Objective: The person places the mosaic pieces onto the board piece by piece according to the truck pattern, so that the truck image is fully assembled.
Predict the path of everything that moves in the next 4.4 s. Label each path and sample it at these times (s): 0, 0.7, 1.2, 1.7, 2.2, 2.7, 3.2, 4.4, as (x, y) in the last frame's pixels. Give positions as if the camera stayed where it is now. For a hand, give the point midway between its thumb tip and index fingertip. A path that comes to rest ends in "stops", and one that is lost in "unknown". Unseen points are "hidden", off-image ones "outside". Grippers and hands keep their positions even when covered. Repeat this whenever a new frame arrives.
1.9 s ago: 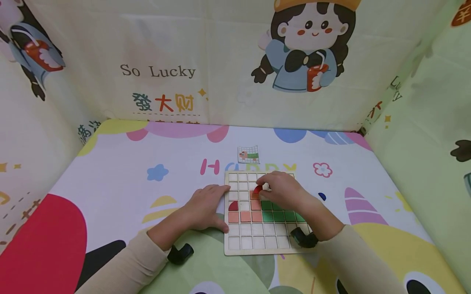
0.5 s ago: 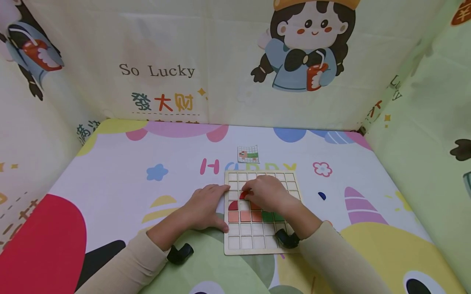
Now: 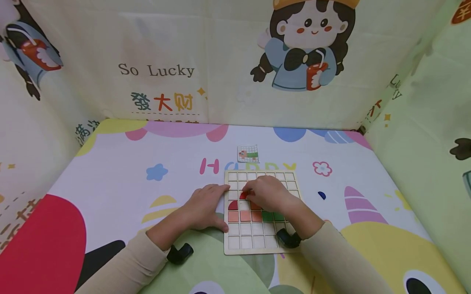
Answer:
right hand: (243, 198) (251, 192) (276, 189) (294, 189) (307, 192) (320, 196) (325, 197) (322, 194)

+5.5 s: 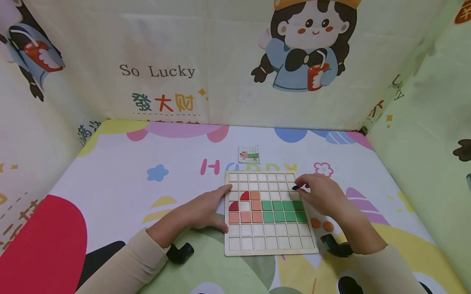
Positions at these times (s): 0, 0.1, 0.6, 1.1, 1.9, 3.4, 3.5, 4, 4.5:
dark blue semicircle tile: (296, 188) (292, 188) (267, 195) (249, 203) (244, 206) stops
right hand: (298, 191) (294, 191) (268, 198) (250, 205) (243, 207) (263, 200) (270, 199) (294, 203) (313, 210)

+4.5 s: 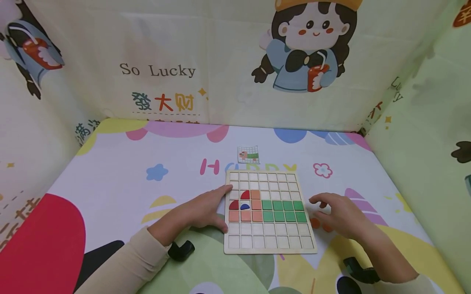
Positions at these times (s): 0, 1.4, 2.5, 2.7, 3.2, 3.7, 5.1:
orange round tile: (315, 223) (314, 221) (296, 226) (295, 226) (294, 227) stops
right hand: (312, 210) (314, 226) (296, 231) (295, 231) (293, 233) (293, 232) (327, 225)

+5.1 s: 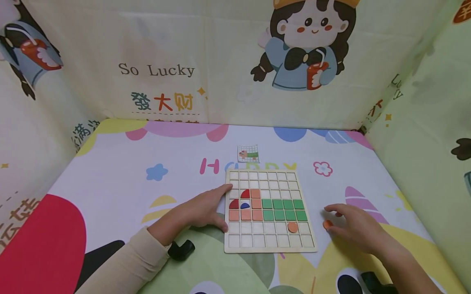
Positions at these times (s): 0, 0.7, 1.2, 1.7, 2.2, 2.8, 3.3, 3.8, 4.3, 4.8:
orange round tile: (327, 225) (321, 218) (317, 215) (300, 213) (281, 214) (257, 223) (250, 226) stops
right hand: (327, 223) (321, 223) (316, 220) (300, 217) (281, 216) (256, 227) (247, 230) stops

